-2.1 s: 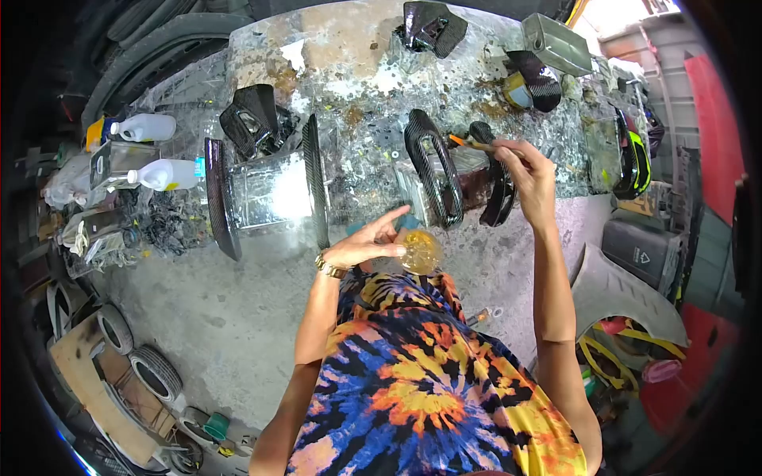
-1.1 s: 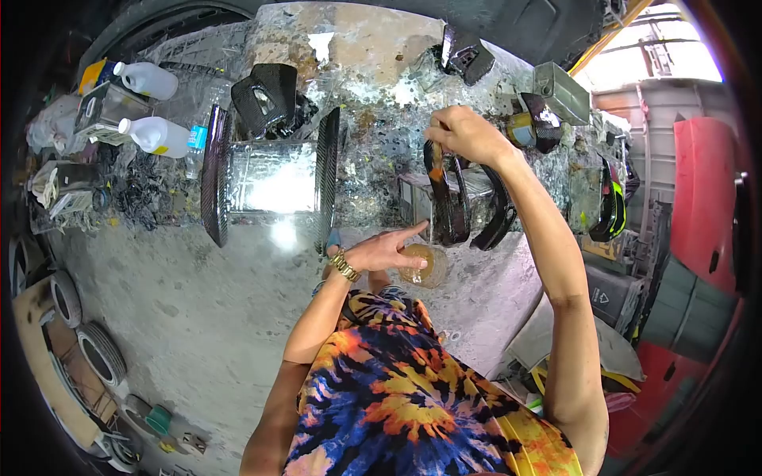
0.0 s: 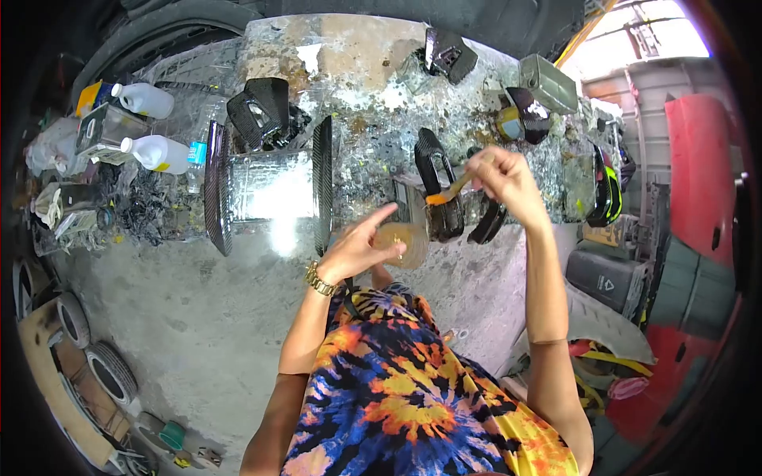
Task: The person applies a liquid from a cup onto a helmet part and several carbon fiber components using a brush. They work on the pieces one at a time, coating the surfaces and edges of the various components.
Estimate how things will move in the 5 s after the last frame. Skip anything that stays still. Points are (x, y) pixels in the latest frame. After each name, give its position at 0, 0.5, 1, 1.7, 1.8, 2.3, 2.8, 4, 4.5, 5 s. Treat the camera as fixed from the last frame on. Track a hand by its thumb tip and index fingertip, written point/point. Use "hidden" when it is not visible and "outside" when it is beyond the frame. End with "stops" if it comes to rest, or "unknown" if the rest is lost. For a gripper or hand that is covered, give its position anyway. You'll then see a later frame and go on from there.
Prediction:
clear plastic cup of amber resin: (401, 245) (418, 256) stops
small brush with orange bristles: (454, 188) (408, 131) (421, 129) (436, 123) (428, 130) (445, 148) (439, 259) (470, 236) (452, 171) (455, 268)
left hand: (405, 246)/(387, 202) (424, 259)/(422, 217) (423, 261)/(425, 214) (422, 260)/(421, 211) (421, 262)/(421, 213) (424, 258)/(422, 210) stops
right hand: (473, 163)/(470, 175) (398, 126)/(406, 122) (417, 109)/(427, 113) (431, 101)/(441, 105) (422, 106)/(434, 108) (454, 149)/(456, 145) (447, 276)/(447, 267) (481, 251)/(481, 241) (466, 182)/(466, 174) (470, 283)/(468, 272)

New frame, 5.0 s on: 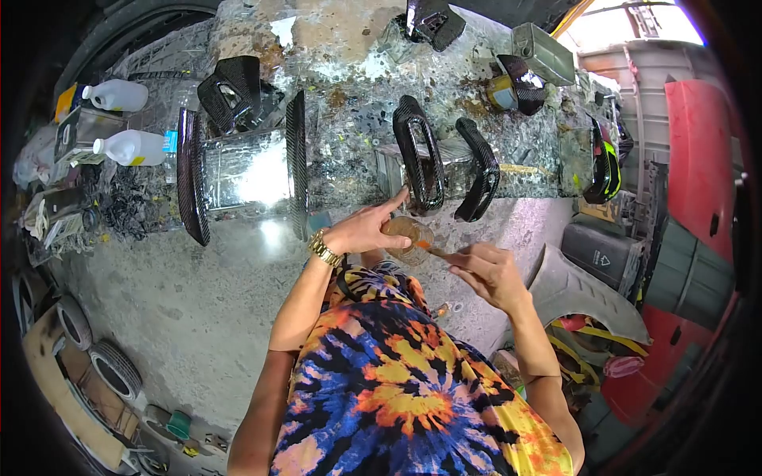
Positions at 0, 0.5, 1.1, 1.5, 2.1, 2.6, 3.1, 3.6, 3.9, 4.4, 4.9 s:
clear plastic cup of amber resin: (406, 239) (409, 242) (407, 241) (408, 241) (407, 239) (411, 241) (414, 239) (409, 234) (403, 226) (390, 231) (383, 226)
small brush with orange bristles: (439, 252) (460, 146) (400, 96) (403, 84) (408, 80) (443, 100) (483, 166) (472, 124) (487, 217) (444, 243) (448, 231)
left hand: (410, 244)/(403, 186) (411, 250)/(404, 188) (408, 252)/(399, 194) (408, 249)/(402, 195) (410, 251)/(401, 190) (416, 254)/(404, 200) (410, 245)/(397, 188) (403, 239)/(391, 185) (400, 226)/(391, 174) (394, 234)/(396, 173) (386, 227)/(394, 169)
right hand: (456, 268)/(454, 256) (494, 129)/(488, 139) (405, 74)/(411, 77) (393, 70)/(399, 72) (412, 64)/(415, 67) (453, 102)/(452, 100) (491, 180)/(484, 175) (485, 115)/(476, 114) (497, 236)/(495, 227) (466, 251)/(457, 248) (457, 238)/(453, 233)

